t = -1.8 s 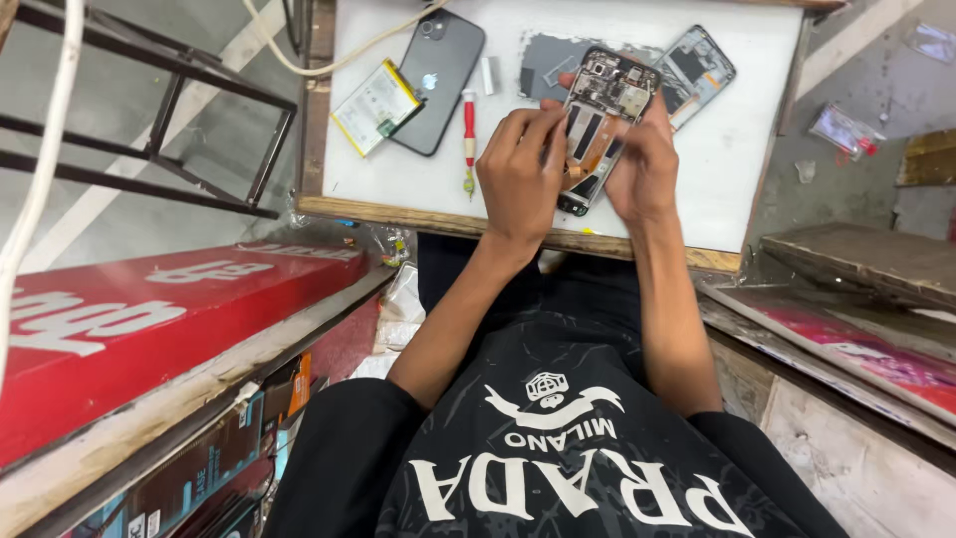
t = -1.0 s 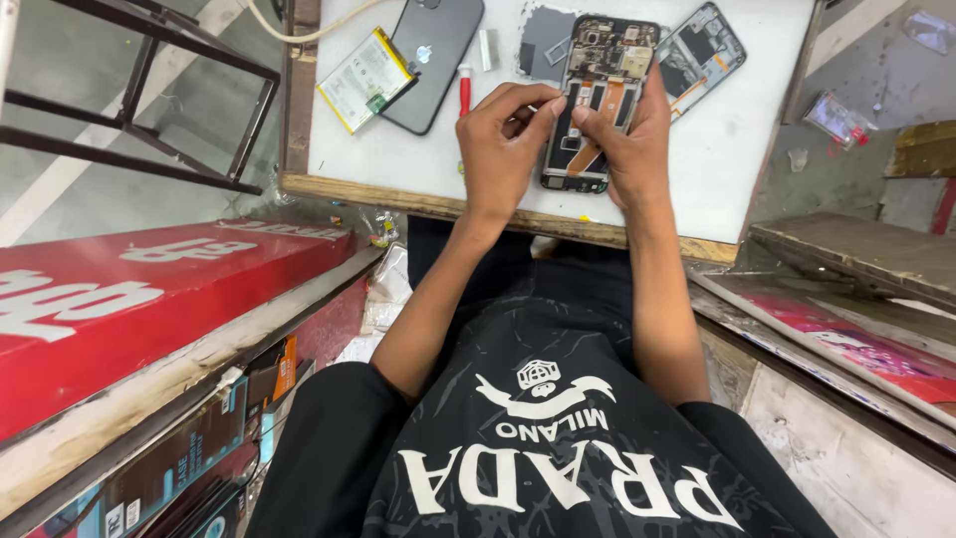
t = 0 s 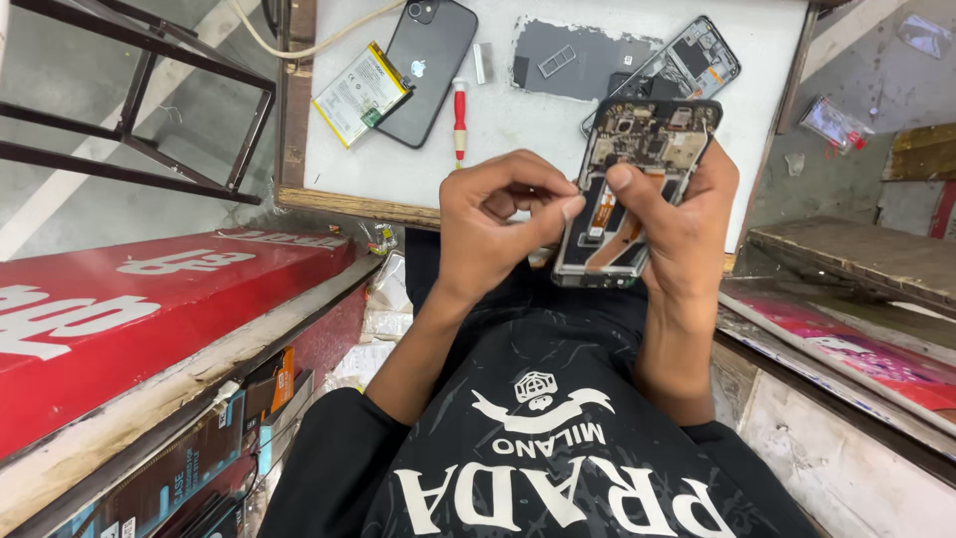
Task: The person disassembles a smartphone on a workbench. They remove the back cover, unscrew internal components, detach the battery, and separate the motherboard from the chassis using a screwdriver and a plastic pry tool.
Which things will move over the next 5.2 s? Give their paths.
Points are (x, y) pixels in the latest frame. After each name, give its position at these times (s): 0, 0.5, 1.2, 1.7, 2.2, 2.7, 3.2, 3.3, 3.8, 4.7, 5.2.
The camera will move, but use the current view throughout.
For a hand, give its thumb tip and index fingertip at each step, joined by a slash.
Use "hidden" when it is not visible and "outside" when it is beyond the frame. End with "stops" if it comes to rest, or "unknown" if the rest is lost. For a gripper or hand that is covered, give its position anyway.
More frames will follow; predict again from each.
opened phone chassis with orange flex cables: (635, 194) (598, 133) (597, 142) (590, 149) (597, 141) (594, 146) (593, 143) (596, 144) (594, 145) (582, 153) (585, 151)
phone motherboard: (651, 140) (615, 79) (614, 93) (600, 102) (615, 95) (611, 100) (613, 98) (617, 98) (615, 100) (599, 106) (601, 102)
small flat black pry tool: (520, 70) (520, 70) (520, 70) (520, 70) (520, 70) (522, 81) (517, 78) (517, 80) (523, 87) (534, 101) hidden
left hand: (571, 206)/(568, 189) (566, 123)/(564, 109) (476, 116)/(481, 82) (525, 38)/(519, 31) (499, 89)/(492, 57) (512, 81)/(507, 67) (519, 77)/(518, 58) (516, 78)/(518, 58) (533, 84)/(541, 63) (551, 92)/(547, 71) (557, 93)/(554, 72)
right hand: (614, 171)/(636, 135) (593, 101)/(607, 74) (589, 111)/(602, 78) (580, 121)/(592, 88) (593, 117)/(607, 78) (589, 119)/(603, 82) (595, 120)/(609, 83) (592, 119)/(607, 84) (586, 121)/(608, 81) (577, 129)/(598, 84) (579, 126)/(604, 80)

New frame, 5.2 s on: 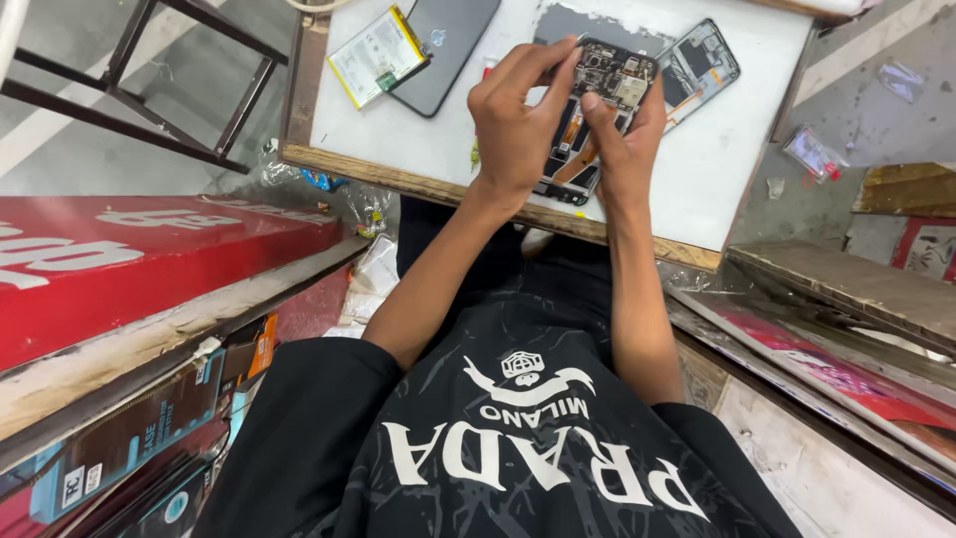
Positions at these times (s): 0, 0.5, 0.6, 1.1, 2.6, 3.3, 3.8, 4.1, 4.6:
left hand: (573, 60)/(573, 38) (582, 71)/(576, 51) (583, 73)/(579, 53) (579, 59)/(577, 46) (569, 49)/(569, 39) (555, 44)/(556, 48) (549, 50)/(549, 40) (545, 50)/(547, 42) (567, 59)/(568, 52)
right hand: (589, 100)/(617, 58) (591, 97)/(639, 54) (593, 99)/(642, 55) (592, 102)/(635, 61) (598, 97)/(642, 50) (585, 103)/(612, 53) (586, 110)/(648, 45) (582, 109)/(639, 59) (585, 108)/(638, 57)

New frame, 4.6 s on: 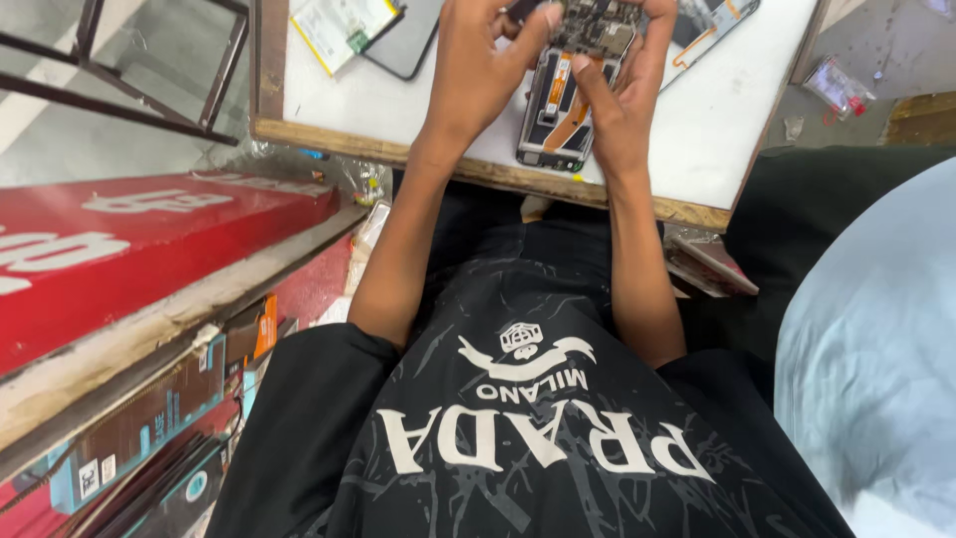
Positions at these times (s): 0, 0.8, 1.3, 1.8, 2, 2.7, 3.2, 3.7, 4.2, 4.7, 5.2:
phone motherboard: (596, 27) (593, 35) (590, 43) (581, 76) (578, 79) (574, 83) (568, 90) (573, 88) (580, 47) (568, 19) (574, 26)
left hand: (546, 14)/(548, 5) (557, 47)/(558, 26) (551, 76)/(558, 42) (533, 90)/(550, 65) (531, 94)/(545, 67) (527, 101)/(542, 67) (525, 104)/(540, 73) (532, 113)/(544, 67) (539, 64)/(534, 52) (535, 38)/(524, 24) (476, 27)/outside
right hand: (572, 67)/(626, 5) (637, 46)/(614, 11) (625, 75)/(618, 1) (597, 112)/(607, 7) (597, 121)/(606, 9) (593, 116)/(601, 8) (589, 126)/(598, 10) (596, 120)/(603, 8) (640, 44)/(589, 21) (595, 44)/(594, 24) (602, 33)/(616, 6)

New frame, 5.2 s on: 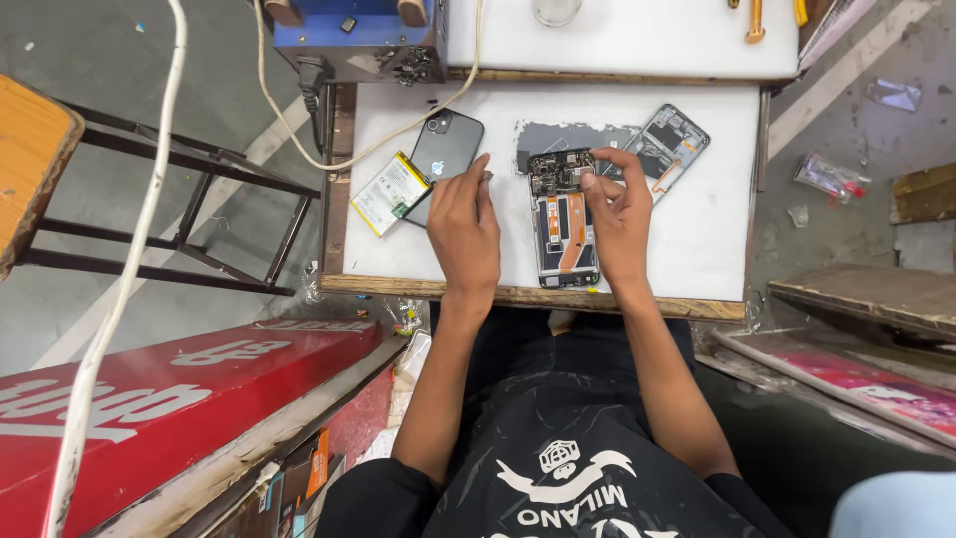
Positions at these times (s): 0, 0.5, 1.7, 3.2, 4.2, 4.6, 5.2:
phone motherboard: (562, 173) (571, 168) (574, 166) (576, 160) (573, 161) (572, 163) (605, 167)
left hand: (483, 185)/(485, 155) (514, 156)/(516, 138) (547, 205)/(567, 178) (577, 196)/(591, 166) (555, 173)/(543, 158) (551, 161)/(546, 145) (608, 204)/(605, 182)
right hand: (585, 177)/(593, 155) (596, 172)/(605, 149) (597, 169)/(606, 151) (600, 166)/(603, 146) (616, 165)/(598, 153) (616, 169)/(594, 158) (642, 171)/(596, 155)

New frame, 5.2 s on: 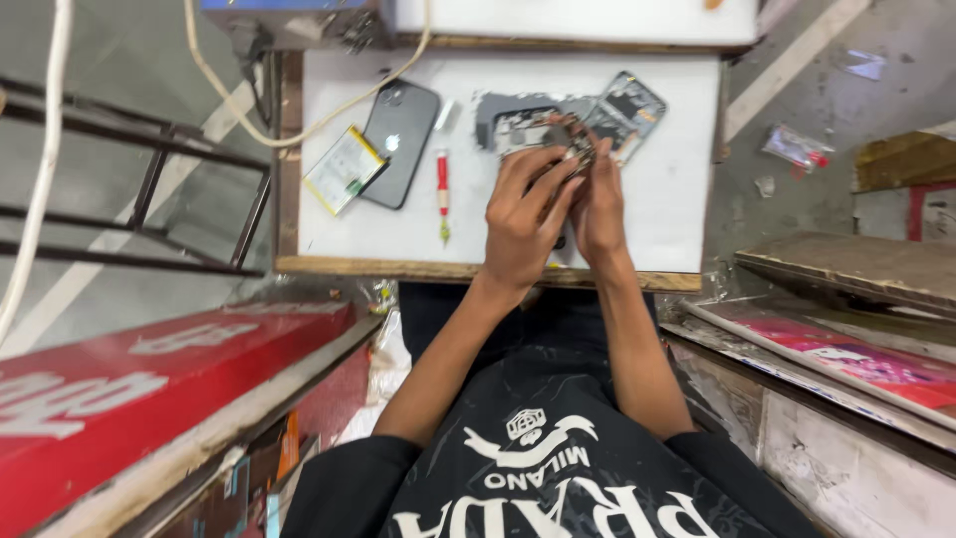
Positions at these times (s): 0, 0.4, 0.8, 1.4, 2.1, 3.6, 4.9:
opened phone chassis with orange flex cables: (535, 164) (535, 164) (535, 164) (535, 164) (535, 164) (535, 164) (543, 182)
phone motherboard: (571, 143) (569, 160) (567, 163) (568, 167) (568, 161) (570, 153) (556, 138)
left hand: (574, 181)/(570, 158) (589, 194)/(558, 160) (595, 194)/(555, 138) (587, 198)/(552, 135) (585, 191)/(545, 136) (550, 184)/(524, 145) (529, 153)/(529, 130)
right hand: (608, 147)/(562, 131) (616, 151)/(571, 136) (610, 150)/(563, 147) (614, 148)/(567, 143) (615, 149)/(570, 142) (606, 160)/(568, 155) (556, 183)/(589, 141)

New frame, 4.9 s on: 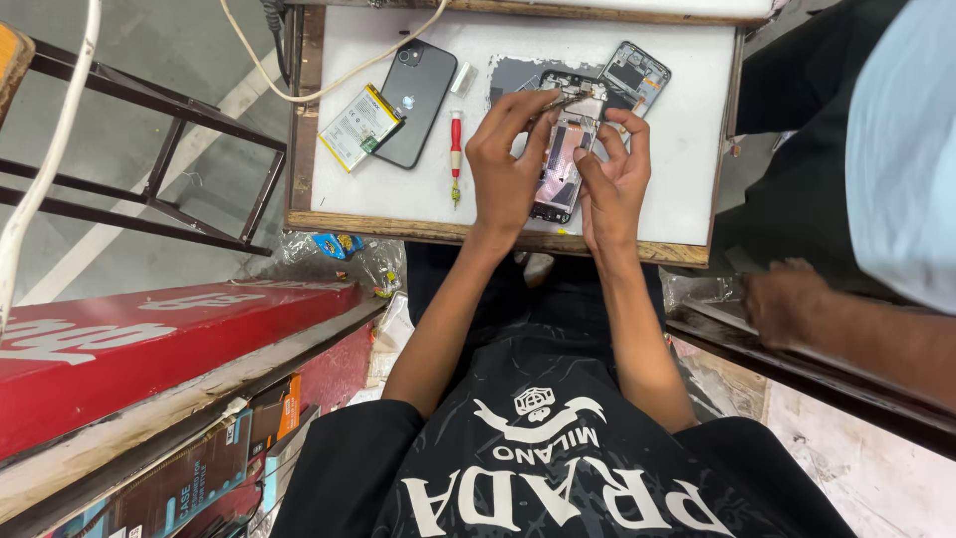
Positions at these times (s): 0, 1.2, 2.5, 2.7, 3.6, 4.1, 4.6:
opened phone chassis with orange flex cables: (563, 149) (560, 147) (539, 157) (538, 156) (532, 149) (542, 143) (614, 85)
phone motherboard: (578, 105) (575, 96) (588, 139) (598, 137) (615, 145) (659, 131) (698, 137)
left hand: (551, 117)/(553, 93) (554, 101)/(549, 80) (554, 193)/(567, 110) (569, 182)/(569, 140) (581, 172)/(578, 161) (563, 181)/(556, 124) (619, 125)/(617, 48)
right hand: (575, 152)/(610, 111) (573, 148)/(623, 81) (601, 157)/(609, 152) (601, 157)/(608, 154) (608, 141)/(607, 143) (654, 121)/(652, 130) (682, 127)/(697, 121)

